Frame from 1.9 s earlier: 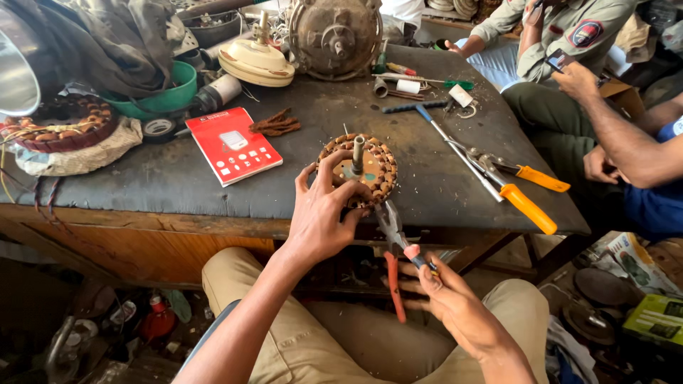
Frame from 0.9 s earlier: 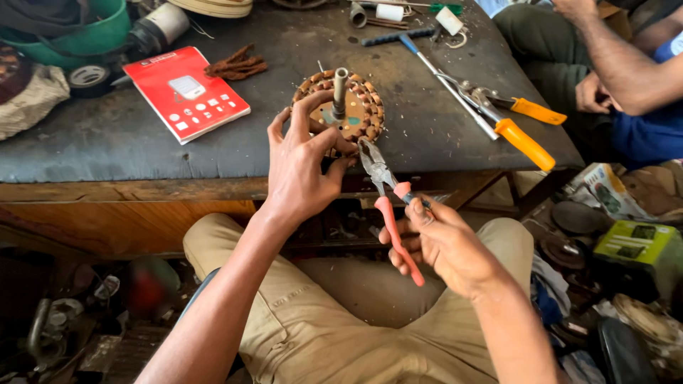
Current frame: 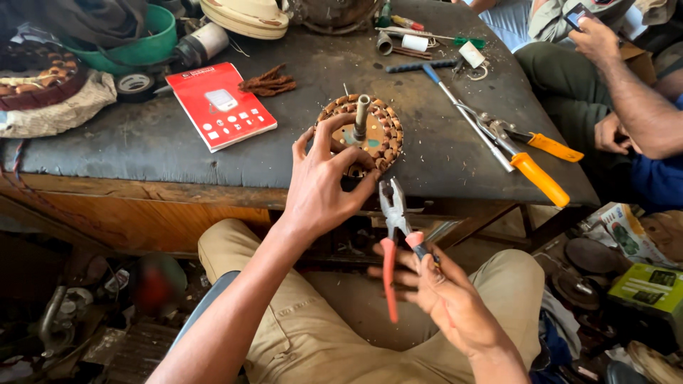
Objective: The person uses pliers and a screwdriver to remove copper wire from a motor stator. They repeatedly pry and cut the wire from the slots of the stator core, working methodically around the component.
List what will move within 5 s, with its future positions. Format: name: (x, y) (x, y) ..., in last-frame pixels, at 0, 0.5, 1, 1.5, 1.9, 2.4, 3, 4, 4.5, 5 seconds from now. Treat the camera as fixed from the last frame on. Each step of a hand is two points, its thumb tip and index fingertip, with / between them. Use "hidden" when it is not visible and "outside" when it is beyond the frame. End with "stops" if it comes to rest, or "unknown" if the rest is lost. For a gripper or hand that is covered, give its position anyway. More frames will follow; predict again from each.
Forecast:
copper-wound motor stator with shaft: (360, 135) (365, 133) (362, 133) (364, 135) (362, 135) (362, 138) (363, 136) (357, 136) (393, 152) (372, 147)
red-handled pliers: (400, 238) (387, 235) (383, 232) (377, 228) (379, 227) (401, 237) (396, 224) (389, 215) (436, 192) (481, 171)
left hand: (373, 180)/(367, 168) (361, 168)/(366, 162) (357, 166)/(368, 162) (359, 169)/(370, 165) (358, 168)/(370, 163) (362, 170)/(376, 155) (368, 172)/(378, 162) (358, 192)/(359, 158) (394, 212)/(392, 166) (382, 191)/(376, 152)
right hand: (430, 258)/(403, 233) (424, 239)/(373, 235) (420, 242)/(376, 229) (415, 238)/(367, 228) (397, 237)/(369, 239) (430, 252)/(390, 239) (421, 233)/(394, 242) (403, 213)/(370, 200) (331, 181)/(313, 181) (471, 189)/(481, 181)

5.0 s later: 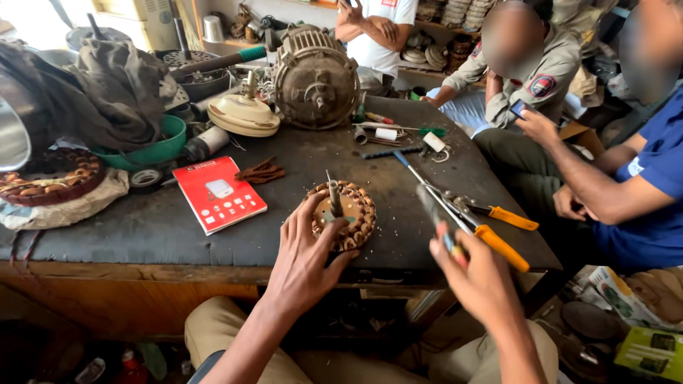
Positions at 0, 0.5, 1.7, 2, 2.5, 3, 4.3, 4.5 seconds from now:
copper-wound motor stator with shaft: (340, 217) (341, 210) (349, 201) (353, 201) (354, 204) (345, 204) (339, 208) (346, 215)
red-handled pliers: (443, 230) (426, 205) (432, 211) stops
left hand: (352, 255)/(344, 221) (338, 246)/(344, 213) (361, 202)/(338, 155) (364, 199)/(352, 166) (364, 200)/(351, 171) (342, 205)/(325, 183) (363, 246)/(333, 168) (363, 248)/(336, 180)
right hand: (435, 247)/(445, 239) (432, 214)/(436, 215) (381, 219)/(394, 196) (373, 209)/(384, 186) (371, 211)/(383, 186) (362, 203)/(371, 197) (362, 204)/(356, 181) (391, 188)/(383, 182)

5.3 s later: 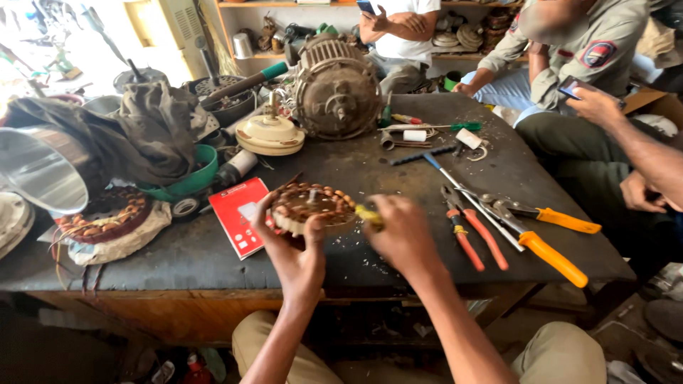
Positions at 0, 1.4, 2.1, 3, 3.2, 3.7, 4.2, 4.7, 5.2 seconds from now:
copper-wound motor stator with shaft: (311, 209) (352, 226) (352, 211) stops
yellow-handled screwdriver: (365, 213) (403, 239) (400, 232) (391, 237) (390, 238) (390, 236) (386, 236) (390, 238) (389, 242)
left hand: (317, 216)/(271, 192) (379, 260)/(346, 182) (357, 224)/(334, 174) (367, 231)/(339, 179) stops
right hand: (367, 222)/(370, 197) (399, 245)/(407, 227) (400, 242)/(404, 225) (389, 243)/(394, 227) (387, 245)/(393, 229) (391, 244)/(391, 229) (386, 240)/(391, 225) (390, 243)/(394, 230) (386, 245)/(388, 232)

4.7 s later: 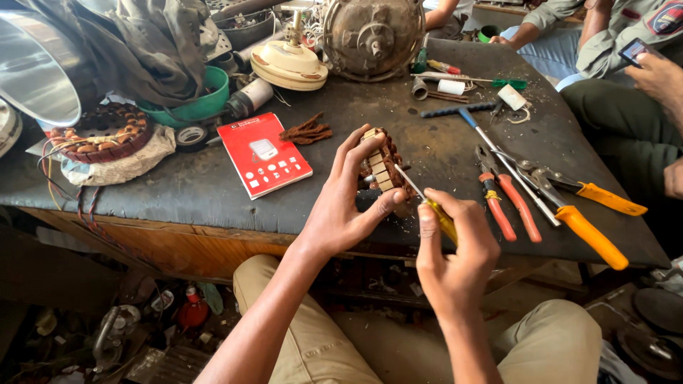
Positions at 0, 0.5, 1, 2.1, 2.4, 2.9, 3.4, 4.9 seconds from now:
yellow-handled screwdriver: (427, 203) (426, 207) (414, 204) (416, 159) (413, 190) (396, 199) (389, 199) (455, 201)
left hand: (401, 198)/(377, 134) (402, 197)/(377, 133) (402, 197)/(379, 134) (406, 213)/(377, 144) (403, 213)/(374, 140) (399, 214)/(373, 139) (398, 214)/(373, 139) (406, 222)/(371, 143)
right hand: (426, 208)/(432, 195) (422, 210)/(425, 196) (432, 203)/(412, 201) (394, 158)/(404, 162) (407, 187)/(411, 183) (398, 214)/(405, 192) (396, 216)/(397, 196) (457, 215)/(453, 186)

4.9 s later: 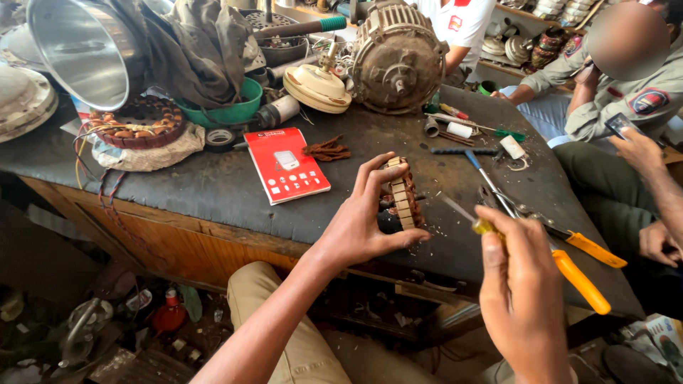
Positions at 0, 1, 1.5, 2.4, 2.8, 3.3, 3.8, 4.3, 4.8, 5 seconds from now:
yellow-handled screwdriver: (477, 224) (423, 222) (452, 214) (456, 206) (432, 257) (412, 246) (457, 229) (438, 267) (431, 248) (434, 244)
right hand: (478, 237)/(477, 211) (416, 203)/(407, 192) (418, 190)/(416, 191) (424, 180)/(420, 183) (406, 222)/(418, 197) (402, 210)/(403, 205) (434, 192)/(436, 194) (426, 216)/(431, 205) (423, 220)/(415, 198) (421, 213)/(416, 197)

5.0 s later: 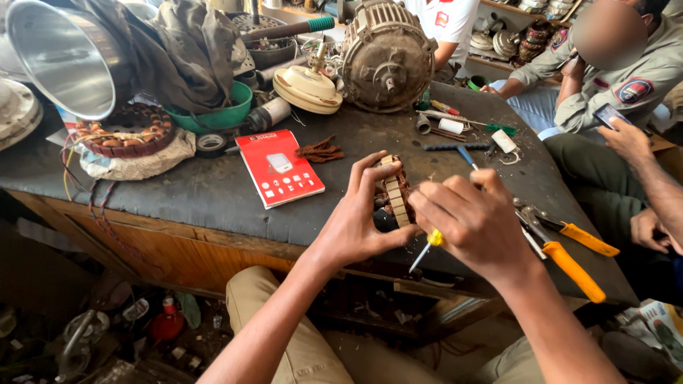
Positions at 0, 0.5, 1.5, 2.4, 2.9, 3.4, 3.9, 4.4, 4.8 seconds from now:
yellow-handled screwdriver: (432, 241) (430, 240) (477, 207) (431, 218) (451, 186) (489, 197) (421, 242) (445, 189) (519, 207)
right hand: (417, 211)/(412, 195) (424, 211)/(410, 198) (445, 179)/(446, 176) (432, 202)/(413, 184) (423, 191)/(422, 188) (448, 187)/(433, 183) (427, 210)/(409, 185) (412, 198)/(417, 207) (464, 201)/(447, 183)

